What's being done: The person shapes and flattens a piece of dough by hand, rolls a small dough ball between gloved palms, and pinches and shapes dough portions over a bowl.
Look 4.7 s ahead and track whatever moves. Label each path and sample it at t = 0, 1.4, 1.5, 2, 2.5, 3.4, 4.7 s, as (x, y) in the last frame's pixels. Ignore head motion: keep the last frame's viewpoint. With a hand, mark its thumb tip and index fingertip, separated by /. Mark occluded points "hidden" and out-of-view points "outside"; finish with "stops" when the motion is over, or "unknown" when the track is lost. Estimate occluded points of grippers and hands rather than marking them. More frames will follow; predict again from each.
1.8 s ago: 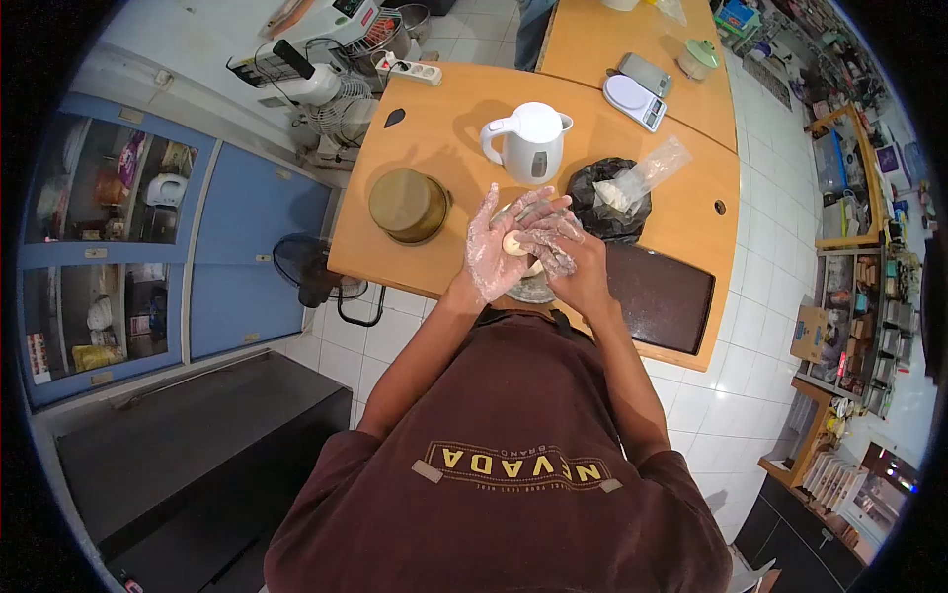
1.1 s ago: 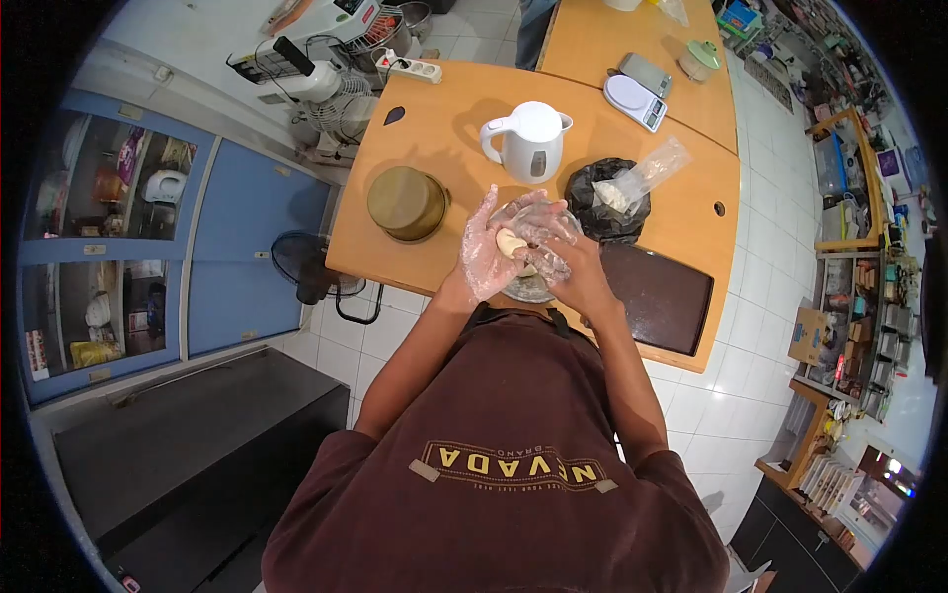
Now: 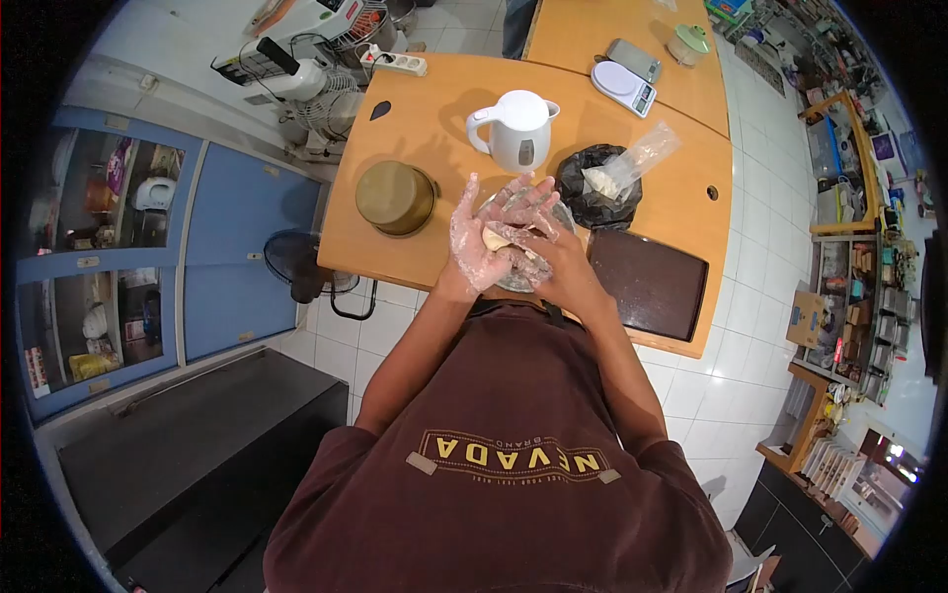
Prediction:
small piece of pale dough: (496, 239) (499, 233) (496, 227) stops
left hand: (470, 177)/(533, 176) (452, 167)/(536, 149) (441, 161)/(529, 140) (425, 166)/(515, 131) (418, 168)/(507, 129) (424, 164)/(513, 129) (440, 157)/(525, 138)
right hand: (512, 259)/(502, 233) (503, 229)/(572, 166) (502, 224)/(572, 167) (482, 232)/(556, 167) (476, 228)/(552, 161) (490, 218)/(555, 159) (507, 215)/(573, 160)

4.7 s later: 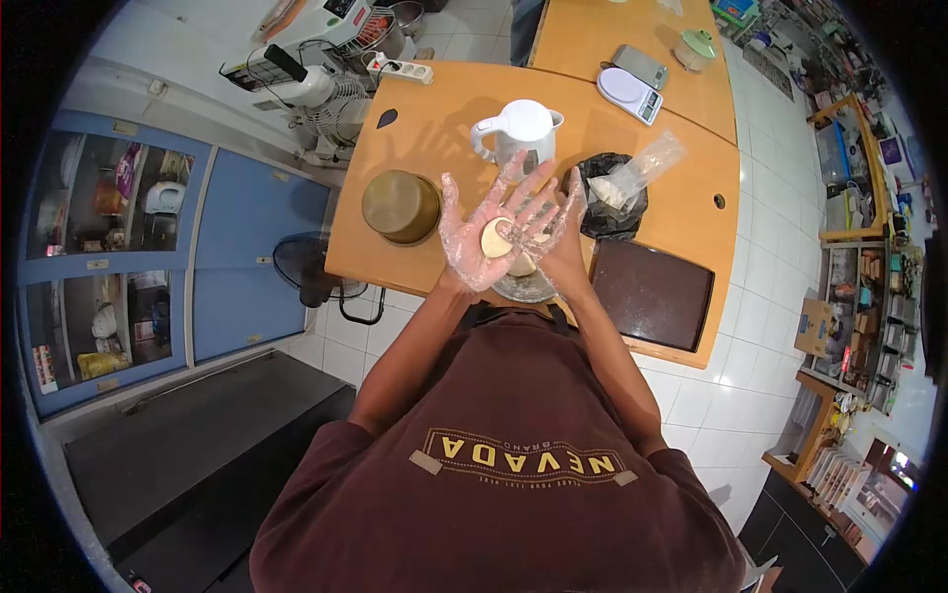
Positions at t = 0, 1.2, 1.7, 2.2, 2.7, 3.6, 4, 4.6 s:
right hand: (506, 229)/(573, 173) (498, 245)/(554, 189) (500, 236)/(552, 182) (502, 235)/(547, 182) (510, 226)/(536, 188) (497, 238)/(542, 184) (504, 245)/(542, 199) (512, 245)/(555, 200)

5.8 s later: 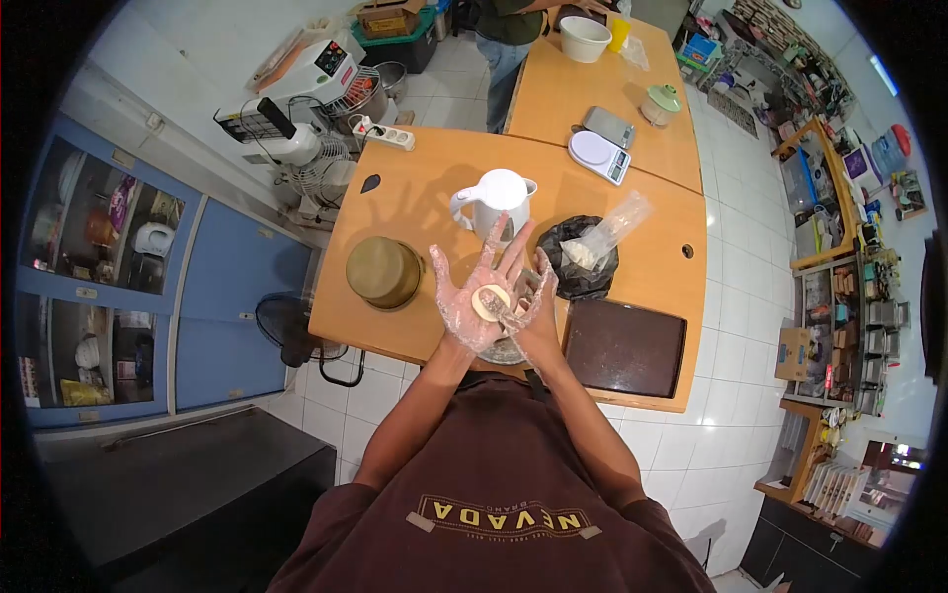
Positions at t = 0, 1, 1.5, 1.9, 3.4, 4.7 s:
small piece of pale dough: (490, 301) (486, 305) (510, 292) stops
left hand: (425, 245)/(504, 215) (435, 244)/(493, 229) (495, 303)/(497, 286) (497, 305)/(498, 289) (494, 299)/(494, 276) (497, 299)/(499, 276)
right hand: (486, 303)/(538, 254) (482, 316)/(488, 295) (509, 298)/(514, 283) (507, 299)/(516, 281) (507, 300)/(515, 276) (504, 294)/(518, 263)

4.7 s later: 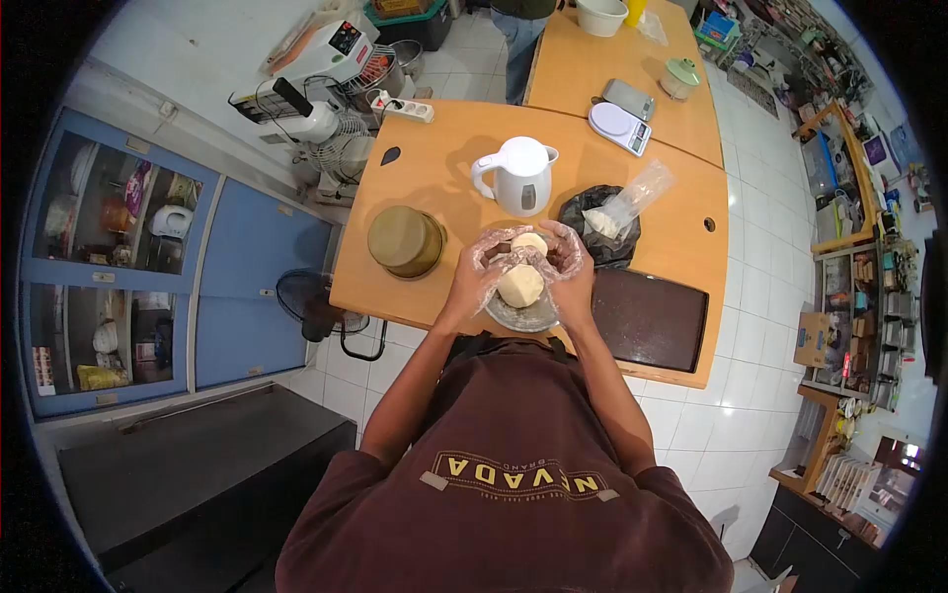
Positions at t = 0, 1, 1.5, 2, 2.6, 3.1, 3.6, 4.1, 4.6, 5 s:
small piece of pale dough: (529, 246) (525, 254) (508, 259) (499, 260) (515, 249) (514, 254) (518, 268) stops
left hand: (520, 259)/(522, 237) (499, 250)/(507, 232) (460, 220)/(520, 204) (449, 223)/(498, 211) (509, 254)/(514, 241) (513, 273)/(513, 247) (509, 266)/(512, 239) (503, 271)/(512, 241) (502, 267)/(509, 252) (507, 269)/(512, 256)
right hand: (527, 254)/(541, 223) (527, 258)/(531, 242) (512, 267)/(517, 246) (505, 283)/(507, 260) (527, 261)/(529, 251) (528, 264)/(529, 256) (521, 296)/(522, 248) (523, 294)/(525, 253) (530, 285)/(535, 257) (537, 280)/(539, 259)

